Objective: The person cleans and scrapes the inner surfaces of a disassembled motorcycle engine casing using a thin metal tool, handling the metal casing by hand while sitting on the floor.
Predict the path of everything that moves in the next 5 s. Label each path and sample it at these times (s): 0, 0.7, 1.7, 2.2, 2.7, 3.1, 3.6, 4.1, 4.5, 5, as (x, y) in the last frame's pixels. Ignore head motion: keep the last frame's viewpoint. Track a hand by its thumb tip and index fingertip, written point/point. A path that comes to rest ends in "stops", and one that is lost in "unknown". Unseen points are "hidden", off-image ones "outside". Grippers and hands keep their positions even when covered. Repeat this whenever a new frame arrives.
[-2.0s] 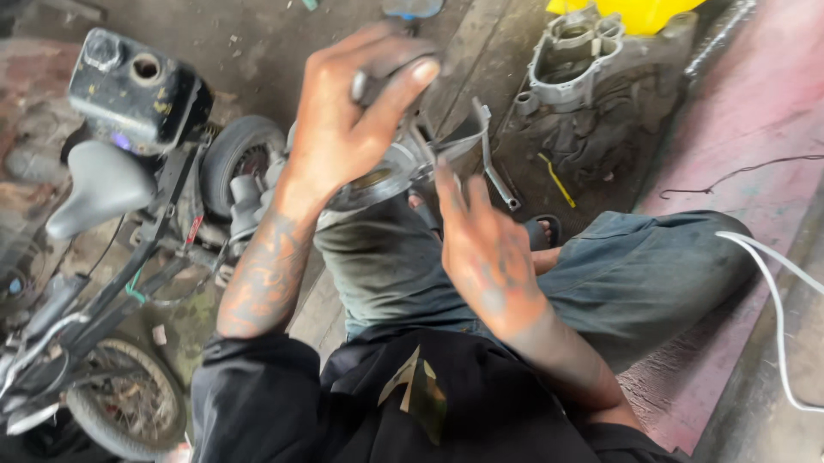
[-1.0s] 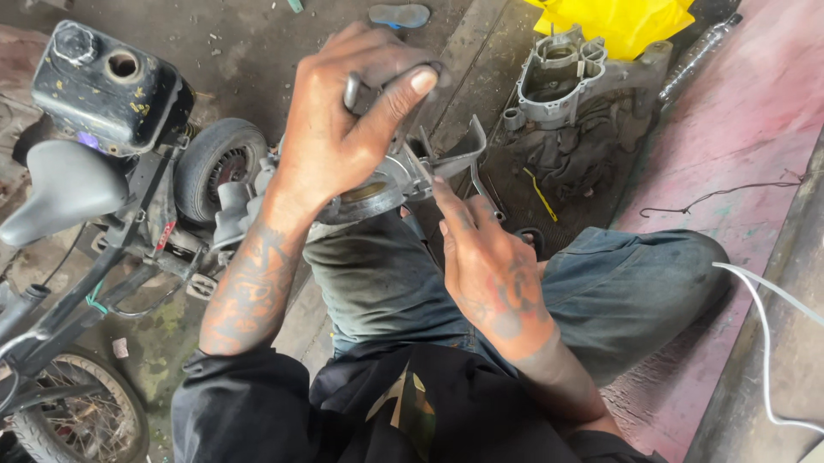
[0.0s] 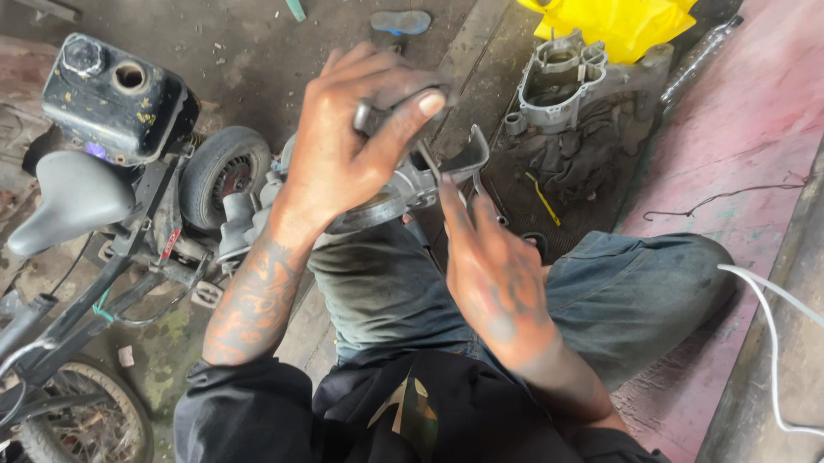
silver engine casing with long studs: (386, 193) (378, 207) (371, 211) (353, 200) (361, 212) (431, 313) (409, 288) (413, 256) (395, 263) (402, 268)
thin metal scraping tool: (431, 165) (423, 183) (421, 185) (408, 174) (416, 181) (450, 279) (455, 267) (457, 253) (442, 263) (459, 264)
left hand: (440, 98)/(445, 95) (440, 113)/(439, 112) (436, 101)/(444, 102) (408, 82)/(418, 86) (428, 107)/(437, 124) (462, 269)/(477, 255) (448, 326)/(415, 230) (400, 286)/(374, 232) (377, 286)/(353, 230) (389, 292)/(366, 236)
right hand: (461, 232)/(445, 179) (444, 240)/(434, 192) (437, 237)/(429, 183) (425, 238)/(417, 181) (436, 253)/(428, 199) (468, 337)/(462, 289) (469, 316)/(460, 272) (482, 310)/(469, 267) (469, 315)/(457, 269) (481, 313)/(465, 266)

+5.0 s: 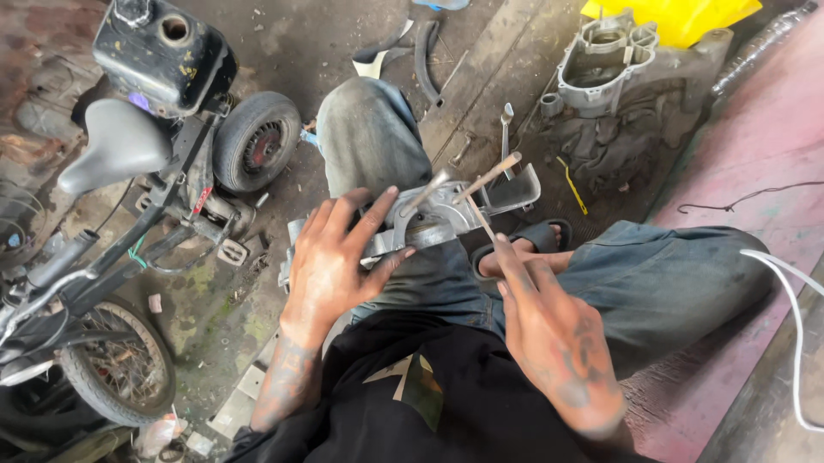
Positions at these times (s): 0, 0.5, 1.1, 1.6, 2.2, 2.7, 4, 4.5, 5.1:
silver engine casing with long studs: (425, 221) (416, 212) (416, 209) (413, 204) (413, 205) (405, 199) stops
thin metal scraping tool: (483, 221) (470, 214) (462, 202) (464, 200) (517, 216) (459, 188) (453, 184) (458, 167) (456, 166)
left hand: (410, 245)/(392, 186) (404, 232)/(379, 175) (408, 235)/(382, 179) (408, 230)/(381, 173) (400, 230)/(375, 171) (391, 224)/(364, 167) stops
right hand: (500, 273)/(488, 223) (490, 268)/(481, 219) (487, 268)/(477, 217) (487, 262)/(474, 211) (547, 265)/(528, 215) (515, 188)/(492, 181) (465, 159)/(474, 158) (475, 164)/(475, 162) (475, 160)/(472, 160)

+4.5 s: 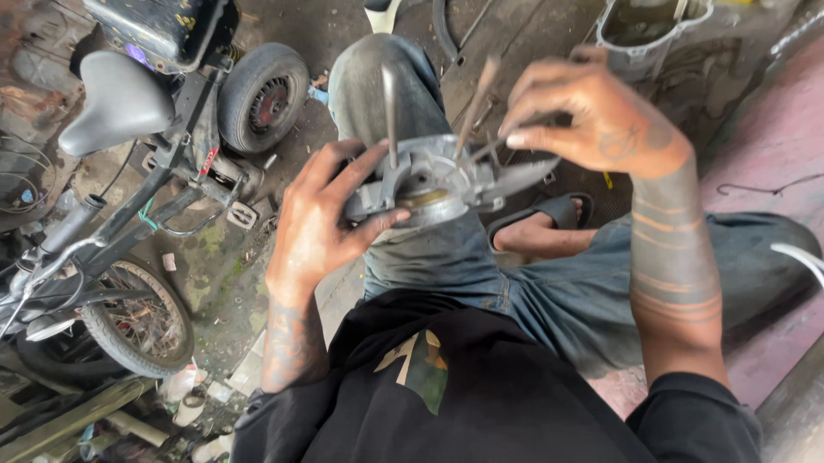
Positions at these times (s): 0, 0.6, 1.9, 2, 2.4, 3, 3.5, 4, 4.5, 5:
silver engine casing with long studs: (425, 183) (423, 180) (421, 178) (422, 173) (421, 170) (420, 173) (421, 177) (412, 174) (413, 169) (418, 167)
thin metal scraping tool: (487, 149) (484, 147) (490, 166) (493, 140) (490, 128) (490, 134) (483, 159) (514, 178) (481, 163) (474, 151)
left hand: (409, 213)/(386, 143) (405, 210)/(382, 141) (405, 205)/(380, 139) (405, 204)/(379, 137) (405, 203)/(380, 136) (405, 204)/(380, 135) (405, 204)/(381, 135) (397, 197)/(370, 133) (403, 192)/(376, 126) (409, 192)/(382, 126)
right hand: (506, 146)/(507, 144) (507, 142)/(502, 141) (520, 148)/(512, 145) (519, 147)/(512, 145) (513, 139)/(509, 129) (515, 136)/(511, 126) (518, 143)/(511, 136) (550, 205)/(541, 192) (514, 224)/(496, 194) (499, 221)/(483, 185)

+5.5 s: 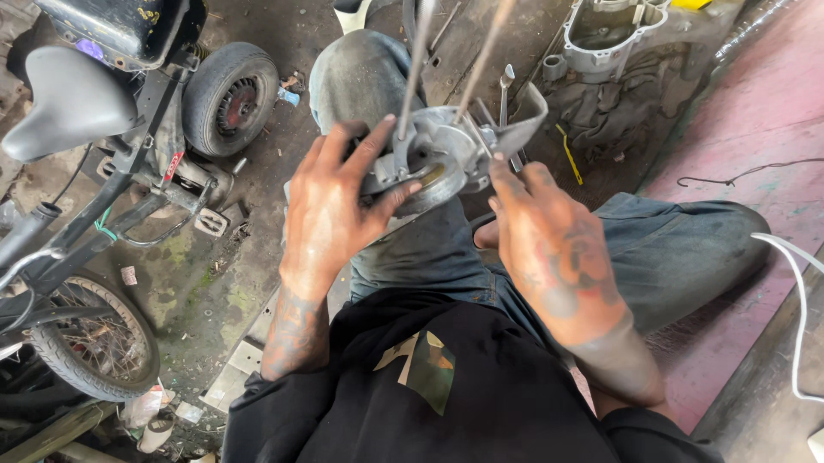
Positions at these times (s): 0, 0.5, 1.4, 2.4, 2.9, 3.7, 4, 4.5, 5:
silver engine casing with long studs: (427, 159) (434, 172) (435, 169) (440, 166) (433, 165) (440, 168) (441, 162) (441, 168) (439, 173)
thin metal scraping tool: (480, 139) (491, 159) (489, 164) (494, 156) (492, 149) (506, 163) (500, 140) (494, 149) (492, 163)
left hand: (420, 188)/(392, 123) (423, 195)/(399, 130) (420, 191)/(396, 126) (425, 191)/(404, 125) (420, 190)/(395, 123) (427, 191)/(408, 126) stops
right hand: (503, 214)/(494, 174) (512, 225)/(501, 179) (512, 225)/(504, 176) (522, 229)/(511, 181) (516, 218)/(514, 175) (531, 233)/(515, 186) (530, 235)/(514, 183) (519, 218)/(516, 168) (513, 228)/(507, 177)

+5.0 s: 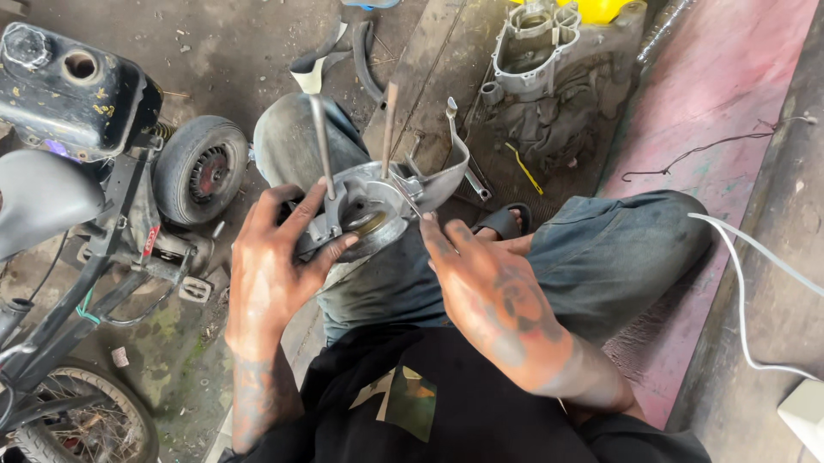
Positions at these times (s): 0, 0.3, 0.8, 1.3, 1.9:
thin metal scraping tool: (407, 197) (402, 192) (407, 194) (412, 190) (410, 172)

